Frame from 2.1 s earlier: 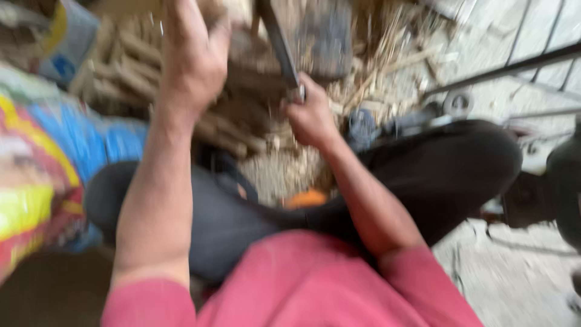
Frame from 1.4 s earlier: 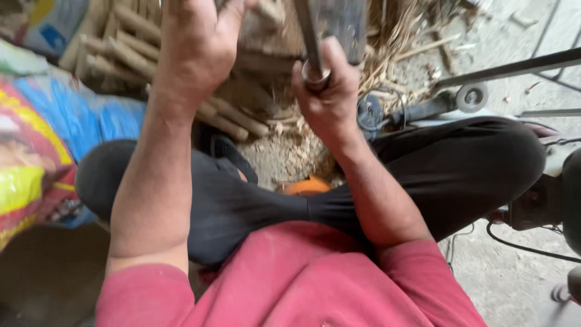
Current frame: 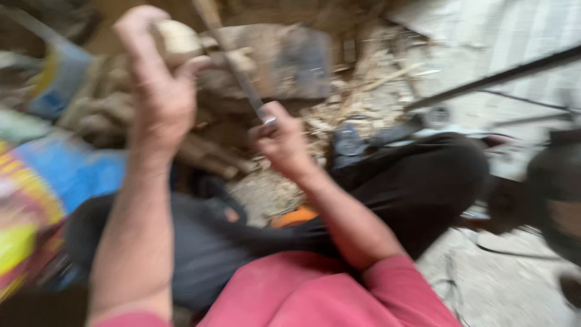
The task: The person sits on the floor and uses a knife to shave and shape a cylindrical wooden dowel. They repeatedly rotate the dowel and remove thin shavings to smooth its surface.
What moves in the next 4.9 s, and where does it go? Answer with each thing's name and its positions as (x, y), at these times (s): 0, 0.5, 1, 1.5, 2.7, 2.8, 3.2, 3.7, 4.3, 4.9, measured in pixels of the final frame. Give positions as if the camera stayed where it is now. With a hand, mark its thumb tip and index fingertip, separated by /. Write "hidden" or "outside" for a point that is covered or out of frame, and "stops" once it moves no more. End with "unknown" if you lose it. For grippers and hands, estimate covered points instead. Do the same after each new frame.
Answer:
long machete knife: (234, 65) (208, 44) (209, 46) (202, 41) (197, 50) (190, 43) (198, 45) (206, 59) (216, 64) (220, 61)
carved wooden dowel with metal ring: (195, 47) (182, 49) (188, 59) (188, 67) (177, 60) (170, 56) (178, 48) (186, 55) (183, 72) (175, 66)
left hand: (195, 66)/(154, 28) (185, 62)/(139, 37) (185, 74)/(138, 24) (190, 67)/(148, 31) (175, 70)/(131, 43) (171, 73)/(130, 46) (170, 61)/(160, 56) (174, 59)/(163, 53) (192, 72)/(146, 42) (188, 69)/(143, 44)
right hand: (252, 136)/(251, 127) (256, 138)/(258, 137) (255, 138)/(263, 138) (247, 140)/(256, 135) (246, 134)/(251, 132) (241, 141)/(246, 135) (239, 135)/(246, 127) (246, 135)/(250, 120) (251, 140)/(253, 134) (250, 136)/(256, 135)

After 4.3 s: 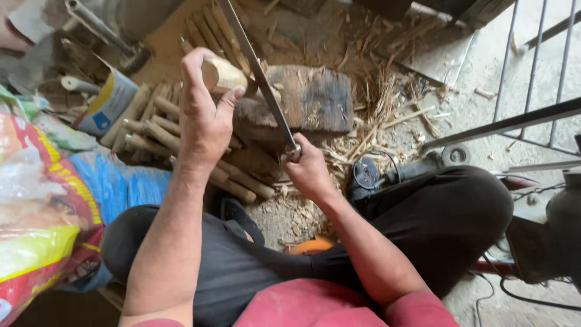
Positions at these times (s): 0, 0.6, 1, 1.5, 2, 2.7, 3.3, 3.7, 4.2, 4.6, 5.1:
long machete knife: (260, 77) (267, 75) (271, 68) (265, 71) (278, 72) (269, 74) (287, 78) (266, 83) (276, 85) (266, 79) (286, 63)
carved wooden dowel with metal ring: (236, 80) (231, 74) (231, 59) (232, 58) (234, 52) (231, 65) (247, 69) (248, 88) (250, 87) (264, 125) (240, 60)
left hand: (242, 81)/(212, 49) (240, 78)/(209, 50) (236, 75)/(203, 47) (241, 74)/(211, 49) (241, 79)/(212, 48) (241, 65)/(204, 32) (248, 73)/(222, 45) (244, 90)/(219, 56) (171, 63)/(223, 69) (252, 92)/(266, 91) (243, 72)/(232, 41)
right hand: (279, 151)/(282, 145) (282, 146)/(288, 145) (285, 147)/(285, 138) (282, 148)/(286, 145) (280, 150)/(278, 131) (288, 148)/(288, 140) (288, 148)/(289, 139) (290, 142)/(295, 141) (287, 154)/(289, 152) (292, 154)/(292, 150) (294, 153)/(305, 150)

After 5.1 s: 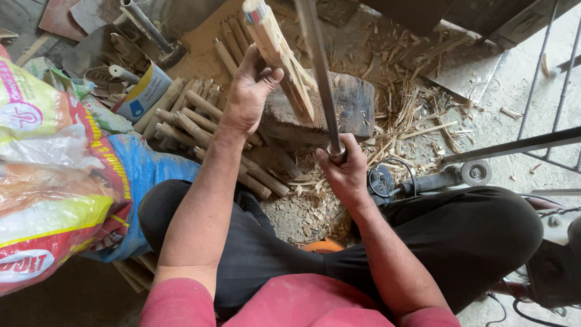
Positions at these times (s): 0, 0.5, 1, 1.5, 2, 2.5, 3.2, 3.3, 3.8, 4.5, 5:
long machete knife: (320, 68) (307, 69) (290, 78) (298, 79) (303, 75) (303, 76) (306, 83) (304, 84) (300, 83) (338, 71) (295, 89)
carved wooden dowel with metal ring: (281, 62) (283, 68) (272, 82) (277, 81) (287, 82) (286, 82) (285, 85) (282, 76) (268, 69) (274, 78) (269, 75)
left hand: (282, 72)/(276, 45) (286, 76)/(276, 41) (277, 77)/(271, 48) (286, 80)/(276, 53) (294, 92)/(284, 64) (297, 92)/(284, 66) (293, 94)/(280, 70) (293, 87)/(282, 59) (285, 81)/(264, 50) (279, 91)/(262, 63) (276, 85)/(259, 60)
right hand: (319, 150)/(329, 149) (309, 151)/(319, 149) (304, 149)/(308, 146) (307, 145)/(312, 144) (306, 145)/(316, 147) (307, 147)/(316, 147) (309, 146)/(319, 146) (310, 145)/(319, 144) (306, 157)/(312, 150) (313, 146)/(319, 146) (307, 154)/(311, 150)

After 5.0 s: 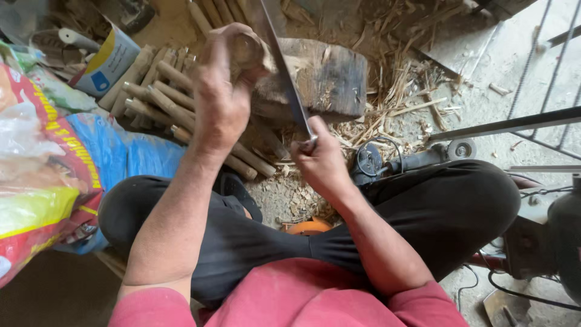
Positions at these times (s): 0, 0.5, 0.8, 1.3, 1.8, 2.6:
long machete knife: (282, 68) (277, 67) (315, 61) (368, 58) (303, 46) (345, 72)
carved wooden dowel with metal ring: (252, 53) (252, 69) (265, 53) (270, 49) (275, 54) (275, 59)
left hand: (261, 65)/(240, 35) (261, 65)/(248, 33) (266, 70)/(245, 40) (270, 71)/(253, 46) (280, 41)/outside (276, 69)/(267, 48)
right hand: (296, 143)/(301, 139) (292, 143)/(290, 130) (308, 139)/(313, 130) (318, 137)/(328, 144) (310, 122)/(316, 113) (316, 136)/(323, 136)

